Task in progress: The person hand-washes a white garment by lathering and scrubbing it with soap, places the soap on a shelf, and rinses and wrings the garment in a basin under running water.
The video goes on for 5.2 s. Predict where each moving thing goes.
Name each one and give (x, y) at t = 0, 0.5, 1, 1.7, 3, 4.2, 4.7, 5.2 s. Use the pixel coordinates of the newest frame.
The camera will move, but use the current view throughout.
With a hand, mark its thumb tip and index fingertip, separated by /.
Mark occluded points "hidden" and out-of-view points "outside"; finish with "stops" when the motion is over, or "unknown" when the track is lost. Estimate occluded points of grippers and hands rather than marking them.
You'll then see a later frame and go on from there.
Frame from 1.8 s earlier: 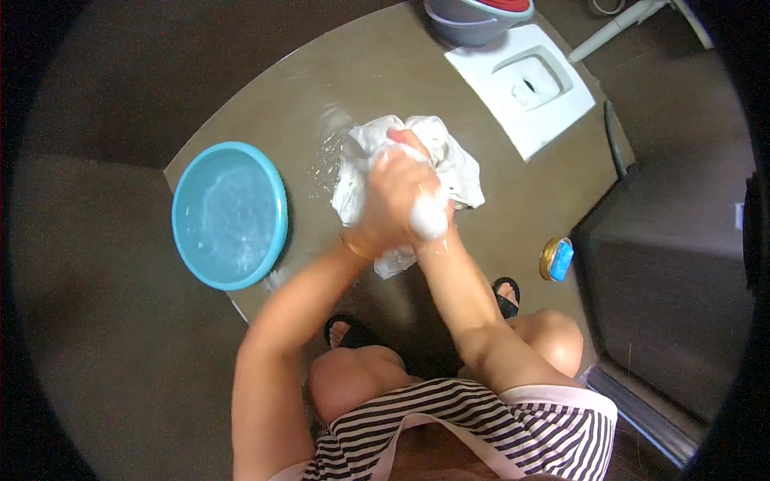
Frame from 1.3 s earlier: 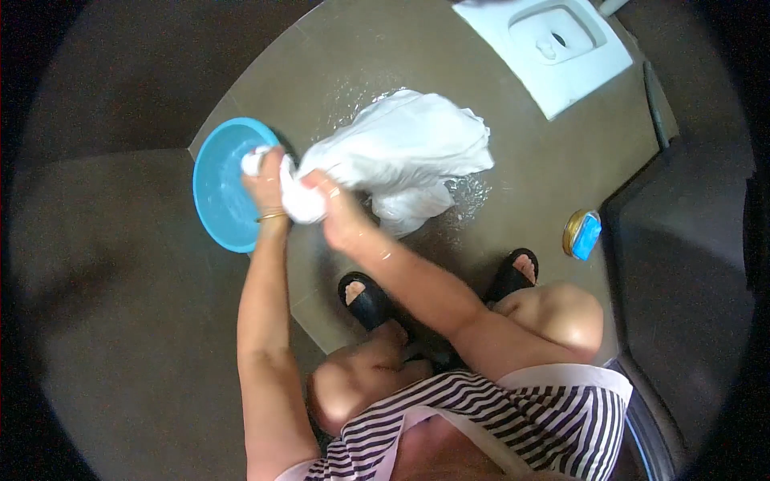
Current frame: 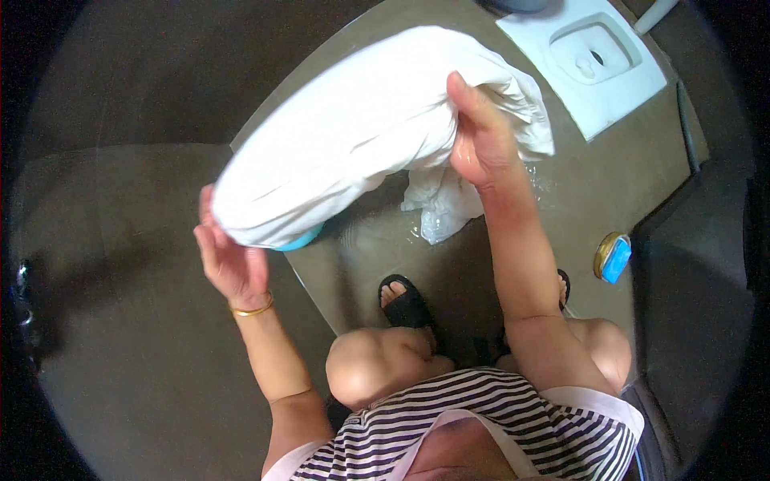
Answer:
white garment: (383, 120) (456, 177) (403, 192) (435, 159) (419, 171) (444, 169) (368, 130) (451, 178)
left hand: (213, 222)/(225, 192) (363, 219)/(362, 212) (308, 244)/(296, 229) (512, 176)/(497, 172) (463, 134)/(457, 140) (382, 119)/(389, 118) (224, 150)/(232, 120) (365, 247)/(349, 227)
right hand: (459, 79)/(426, 63) (515, 218)/(530, 210) (428, 163)/(429, 149) (476, 123)/(457, 120) (448, 133)/(439, 135) (531, 81)/(532, 81) (631, 137)/(634, 127) (514, 210)/(515, 207)

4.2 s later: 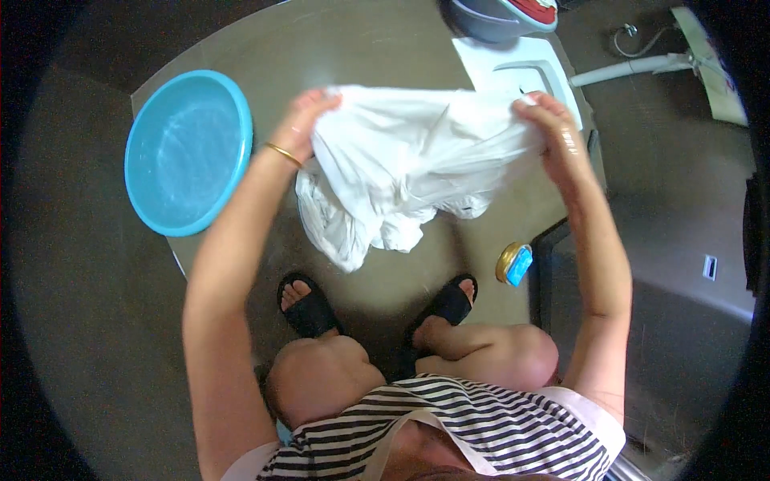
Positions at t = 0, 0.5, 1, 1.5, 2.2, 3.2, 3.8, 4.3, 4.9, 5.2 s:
white garment: (403, 162) (415, 93) (378, 175) (375, 178) (385, 178) (392, 180) (402, 168) (387, 127) (385, 152) (386, 135)
left hand: (344, 95)/(348, 96) (178, 59)/(197, 29) (268, 240)/(251, 214) (265, 203)/(258, 196) (259, 205)/(252, 195) (293, 184)/(292, 188) (255, 119)/(255, 117) (213, 47)/(208, 44) (323, 212)/(325, 185) (344, 206)/(340, 168)
right hand: (520, 105)/(517, 105) (605, 172)/(607, 166) (442, 214)/(441, 211) (476, 151)/(478, 145) (532, 142)/(534, 143) (492, 157)/(524, 141) (570, 129)/(567, 128) (575, 64)/(574, 61) (435, 193)/(431, 176) (475, 119)/(470, 118)

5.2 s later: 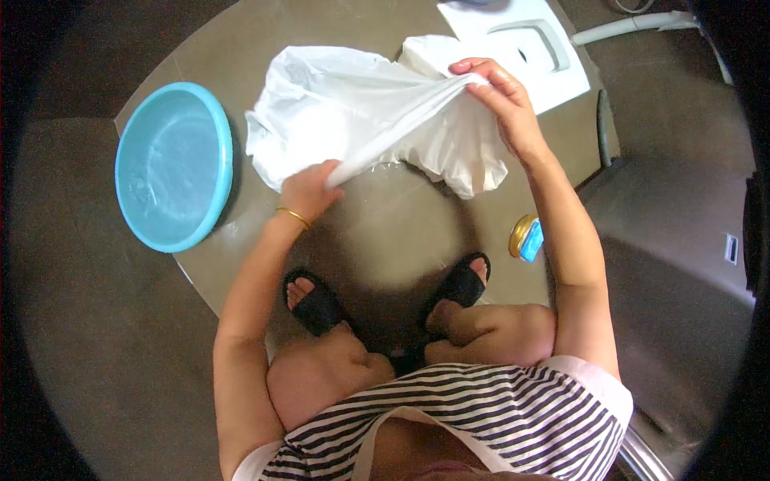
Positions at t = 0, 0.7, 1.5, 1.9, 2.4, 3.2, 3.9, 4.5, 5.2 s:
white garment: (373, 114) (403, 89) (408, 123) (402, 141) (420, 137) (396, 115) (355, 101) (357, 116) (349, 125)
left hand: (340, 193)/(331, 154) (370, 69)/(387, 59) (337, 114)/(337, 113) (319, 136)/(315, 128) (348, 83)/(343, 79) (111, 115)/(115, 103) (340, 144)/(342, 117) (336, 158)/(329, 136) (436, 157)/(434, 154)
right hand: (472, 88)/(466, 86) (477, 26)/(435, 22) (349, 180)/(349, 182) (500, 116)/(500, 121) (507, 82)/(503, 80) (628, 93)/(636, 104) (447, 99)/(456, 77) (471, 88)/(469, 82) (426, 82)/(382, 81)

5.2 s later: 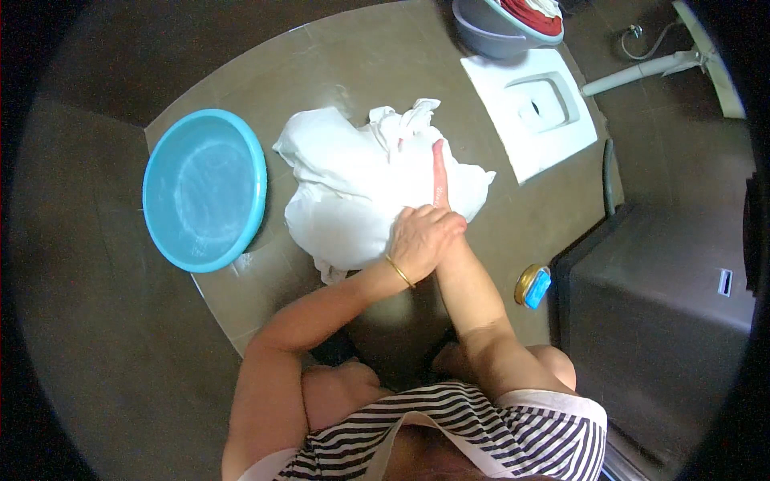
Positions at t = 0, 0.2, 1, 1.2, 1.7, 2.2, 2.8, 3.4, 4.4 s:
white garment: (371, 180) (374, 181) (365, 192) (376, 195) (363, 191) (364, 194) (381, 204) (364, 193) (393, 190)
left hand: (446, 215)/(445, 212) (385, 143)/(385, 154) (317, 212)/(315, 181) (345, 176)/(341, 149) (427, 181)/(434, 168) (421, 178)/(410, 188) (325, 190)/(309, 184) (235, 116)/(241, 107) (340, 137)/(346, 139)
right hand: (441, 145)/(402, 141) (388, 175)/(371, 171) (386, 191)/(401, 190) (418, 165)/(424, 166) (472, 136)/(439, 130) (401, 166)/(388, 170) (442, 149)/(429, 145) (448, 185)/(448, 162) (364, 167)/(344, 168)

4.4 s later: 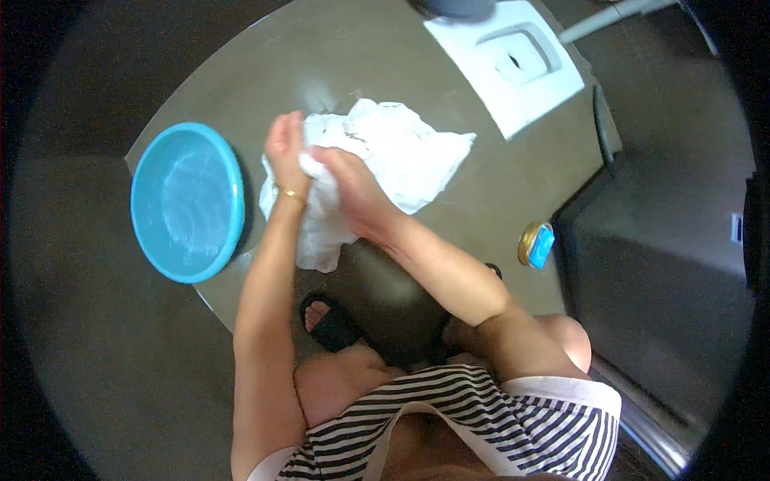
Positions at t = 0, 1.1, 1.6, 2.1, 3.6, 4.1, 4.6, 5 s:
white garment: (367, 162) (372, 165) (346, 175) (362, 159) (339, 170) (327, 177) (330, 173) (331, 141)
left hand: (304, 119)/(312, 120) (346, 176)/(334, 147) (387, 131)/(373, 138) (313, 118)/(310, 123) (438, 203)/(431, 195) (304, 128)/(305, 133) (418, 177)/(409, 175) (217, 64)/(188, 62)
right hand: (330, 144)/(311, 149) (534, 54)/(501, 37) (388, 122)/(360, 129) (336, 132)/(317, 133) (388, 121)/(386, 134) (327, 173)/(328, 163) (386, 127)/(378, 134) (419, 75)/(440, 57)

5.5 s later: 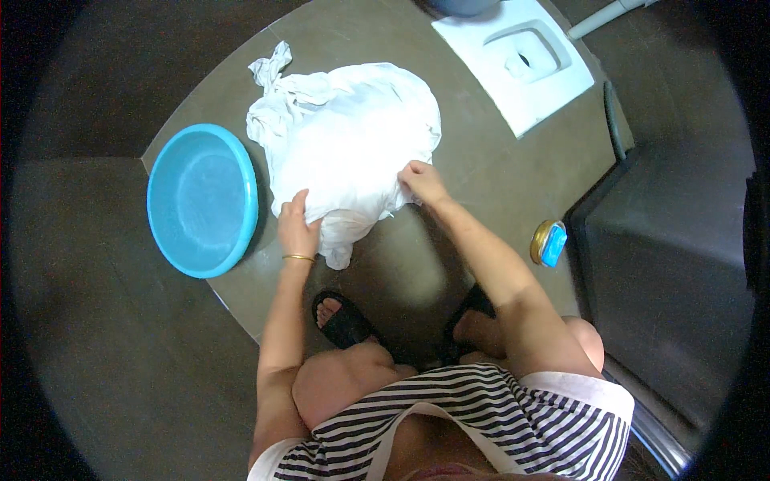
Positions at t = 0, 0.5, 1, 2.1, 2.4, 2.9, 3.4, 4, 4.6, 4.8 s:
white garment: (346, 144) (329, 148) (351, 128) (341, 137) (349, 148) (324, 102) (347, 164) (340, 170) (372, 168) (344, 177)
left hand: (322, 218)/(307, 197) (221, 179)/(236, 156) (366, 113)/(365, 128) (364, 216)/(367, 211) (356, 251)/(357, 249) (277, 233)/(269, 188) (305, 125)/(324, 103) (409, 173)/(397, 166) (266, 158)/(238, 131) (130, 125)/(145, 76)
right hand: (396, 174)/(406, 178) (426, 112)/(404, 100) (371, 141)/(355, 148) (418, 109)/(435, 97) (387, 111)/(383, 93) outside (393, 100)/(364, 96) (397, 117)/(391, 134) (350, 162)/(303, 154) (317, 223)/(276, 244)

